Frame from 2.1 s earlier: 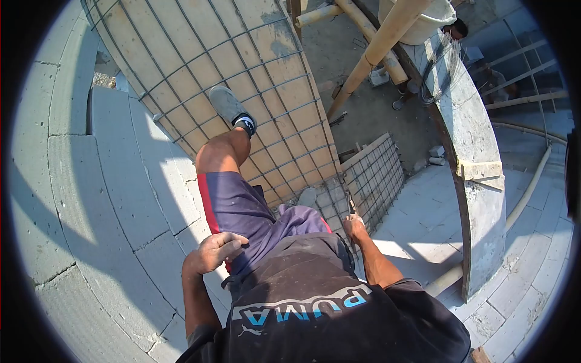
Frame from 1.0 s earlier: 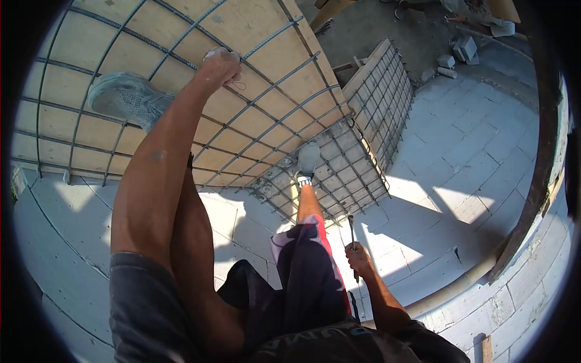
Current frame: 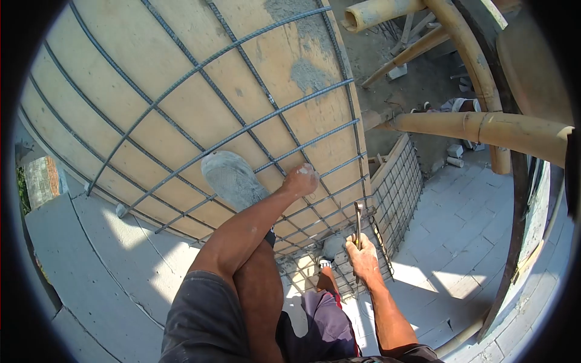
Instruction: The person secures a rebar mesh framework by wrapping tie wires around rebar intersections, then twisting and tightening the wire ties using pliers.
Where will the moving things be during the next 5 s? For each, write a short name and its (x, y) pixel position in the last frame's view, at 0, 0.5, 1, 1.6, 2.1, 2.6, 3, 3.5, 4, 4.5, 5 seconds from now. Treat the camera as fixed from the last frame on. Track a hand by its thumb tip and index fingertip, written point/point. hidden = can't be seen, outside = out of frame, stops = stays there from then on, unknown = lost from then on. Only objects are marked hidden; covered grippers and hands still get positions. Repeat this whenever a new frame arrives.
metal pliers with yellow-marked handles: (359, 228) (364, 233) (347, 195) (334, 168) (328, 163) (318, 155) (316, 149) (308, 143) (314, 145) (314, 139) (316, 140)
thin tie wire: hidden hidden hidden (313, 152) (307, 150) (294, 138) (291, 136) (291, 136) (289, 140) (297, 146) hidden
left hand: (317, 173)/(309, 174) (293, 154)/(283, 153) (293, 153)/(289, 143) (290, 151)/(287, 142) (291, 151)/(288, 142) (282, 150)/(283, 134) (279, 145)/(280, 129) (280, 143)/(280, 130) (284, 150)/(281, 135) (290, 151)/(285, 148) (301, 158)/(307, 150)
right hand: (349, 243)/(350, 243) (355, 249)/(358, 246) (343, 207)/(347, 201) (337, 177)/(339, 171) (333, 173)/(337, 170) (325, 163)/(327, 155) (318, 157)/(320, 149) (308, 159)/(314, 157) (318, 161)/(319, 151) (316, 156)/(319, 152) (311, 157)/(314, 155)

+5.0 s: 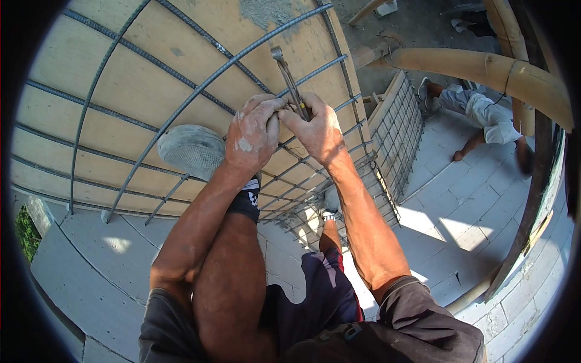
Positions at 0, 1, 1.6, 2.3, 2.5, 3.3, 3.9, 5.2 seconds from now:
metal pliers with yellow-marked handles: (292, 87) (303, 87) (304, 82) (321, 78) (321, 80) (328, 86) (335, 102) (324, 113)
thin tie wire: hidden hidden hidden hidden (299, 89) (303, 96) (302, 103) (300, 97)
left hand: (275, 114)/(280, 103) (275, 51)/(343, 17) (266, 77)/(305, 47) (274, 71)/(286, 51) (295, 87)/(284, 67) (279, 84)/(276, 87) (281, 88)/(278, 88) (281, 90)/(277, 88)
right hand: (287, 110)/(292, 106) (296, 105)/(304, 108) (300, 98)/(308, 103) (312, 98)/(319, 107) (312, 98)/(320, 106) (314, 94)/(315, 101) (310, 115)/(314, 113) (305, 134)/(315, 132)

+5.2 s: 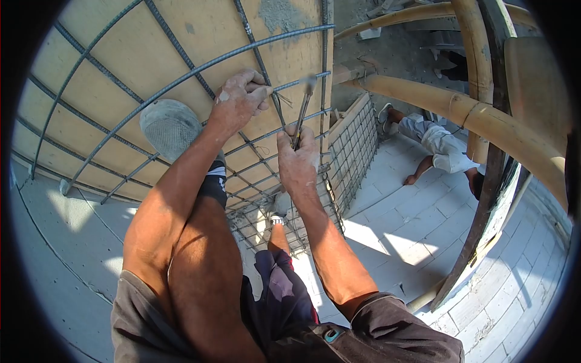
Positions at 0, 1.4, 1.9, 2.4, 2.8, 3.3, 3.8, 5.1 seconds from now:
metal pliers with yellow-marked handles: (301, 118) (306, 109) (346, 116) (314, 111) (312, 101) (317, 99) (311, 119) (307, 126)
thin tie wire: (283, 100) (285, 102) (288, 113) (287, 118) (287, 117) (290, 118) (270, 128) (322, 97)
left hand: (268, 90)/(264, 87) (272, 89)/(264, 86) (269, 88)/(264, 86) (268, 88)/(264, 87) (270, 89)/(263, 85) (268, 86)/(263, 85) (265, 85)/(262, 88) (288, 95)/(301, 103)
right hand: (281, 134)/(289, 133) (287, 114)/(286, 123) (337, 131)/(345, 123) (329, 140)/(328, 116) (345, 119)/(327, 107) (346, 105)/(348, 99) (324, 142)/(334, 147) (319, 153)/(332, 123)

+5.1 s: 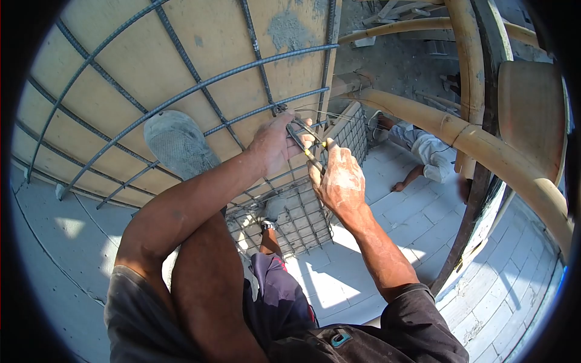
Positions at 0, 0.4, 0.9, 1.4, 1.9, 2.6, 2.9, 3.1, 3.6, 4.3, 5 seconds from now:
metal pliers with yellow-marked handles: (307, 142) (309, 140) (298, 150) (306, 146) (308, 145) (293, 148) (297, 142) (297, 141) (290, 151) (298, 150) (296, 152)
thin tie wire: (322, 114) (315, 119) (315, 135) (315, 132) (315, 123) (276, 170) (278, 178) (280, 181) (280, 182) (285, 181) (283, 178)
left hand: (290, 111)/(302, 119) (296, 116)/(304, 121) (304, 120)/(293, 125) (308, 114)/(314, 114) (302, 105)/(322, 115) (304, 134)/(301, 149) (308, 130)/(304, 143) (306, 130)/(302, 144) (300, 140)/(290, 157) (303, 136)/(300, 148) (296, 135)/(298, 146)
right hand: (317, 168)/(330, 140) (319, 163)/(332, 138) (302, 159)/(295, 182) (304, 163)/(319, 166) (309, 160)/(324, 162) (288, 176)/(293, 181) (299, 175)/(319, 159) (296, 174)/(315, 158) (289, 169)/(288, 181) (300, 171)/(306, 148) (298, 170)/(310, 163)

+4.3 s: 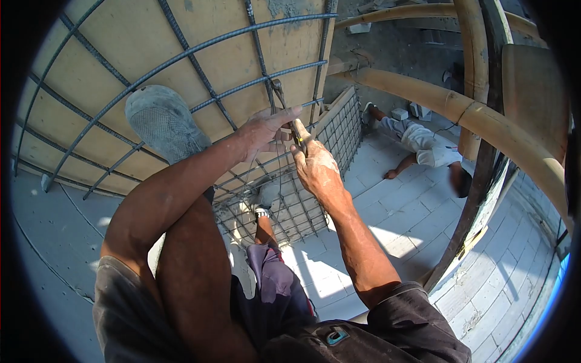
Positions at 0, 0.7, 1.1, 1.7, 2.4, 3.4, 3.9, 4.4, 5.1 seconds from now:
thin tie wire: (279, 159) (276, 157) (252, 150) (359, 149) (352, 137) (320, 129) hidden hidden hidden
left hand: (298, 110)/(295, 124) (291, 108)/(293, 122) (287, 102)/(289, 126) (295, 96)/(295, 114) (310, 92)/(308, 108) (308, 98)/(304, 107) (296, 97)/(298, 109) (298, 98)/(298, 117) (292, 98)/(288, 128)
right hand: (296, 148)/(302, 124) (293, 147)/(306, 141) (282, 149)/(286, 167) (292, 148)/(290, 166) (304, 154)/(313, 153) (293, 145)/(302, 163) (285, 163)/(289, 169) (292, 159)/(312, 148) (296, 153)/(299, 173)

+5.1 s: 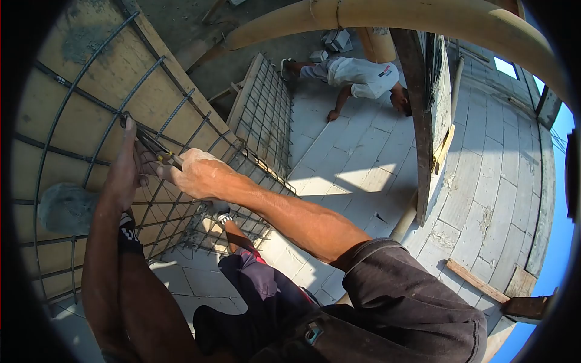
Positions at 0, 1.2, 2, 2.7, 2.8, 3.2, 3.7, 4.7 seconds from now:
metal pliers with yellow-marked handles: (159, 150) (156, 153) (170, 145) (174, 139) (169, 138) (161, 161) (170, 153) (156, 158)
thin tie wire: hidden (158, 189) hidden hidden hidden (193, 186) (186, 181) (174, 172)
left hand: (137, 121)/(157, 146) (147, 119)/(156, 132) (153, 109)/(160, 127) (158, 103)/(166, 122) (157, 106)/(163, 124) (147, 115)/(155, 132) (149, 113)/(161, 130) (141, 112)/(149, 127)
right hand: (169, 170)/(189, 183) (171, 154)/(180, 163) (182, 187)/(199, 144) (180, 150)/(190, 144) (177, 159)/(192, 161) (166, 178)/(172, 183) (180, 175)/(188, 148) (156, 187)/(172, 192)

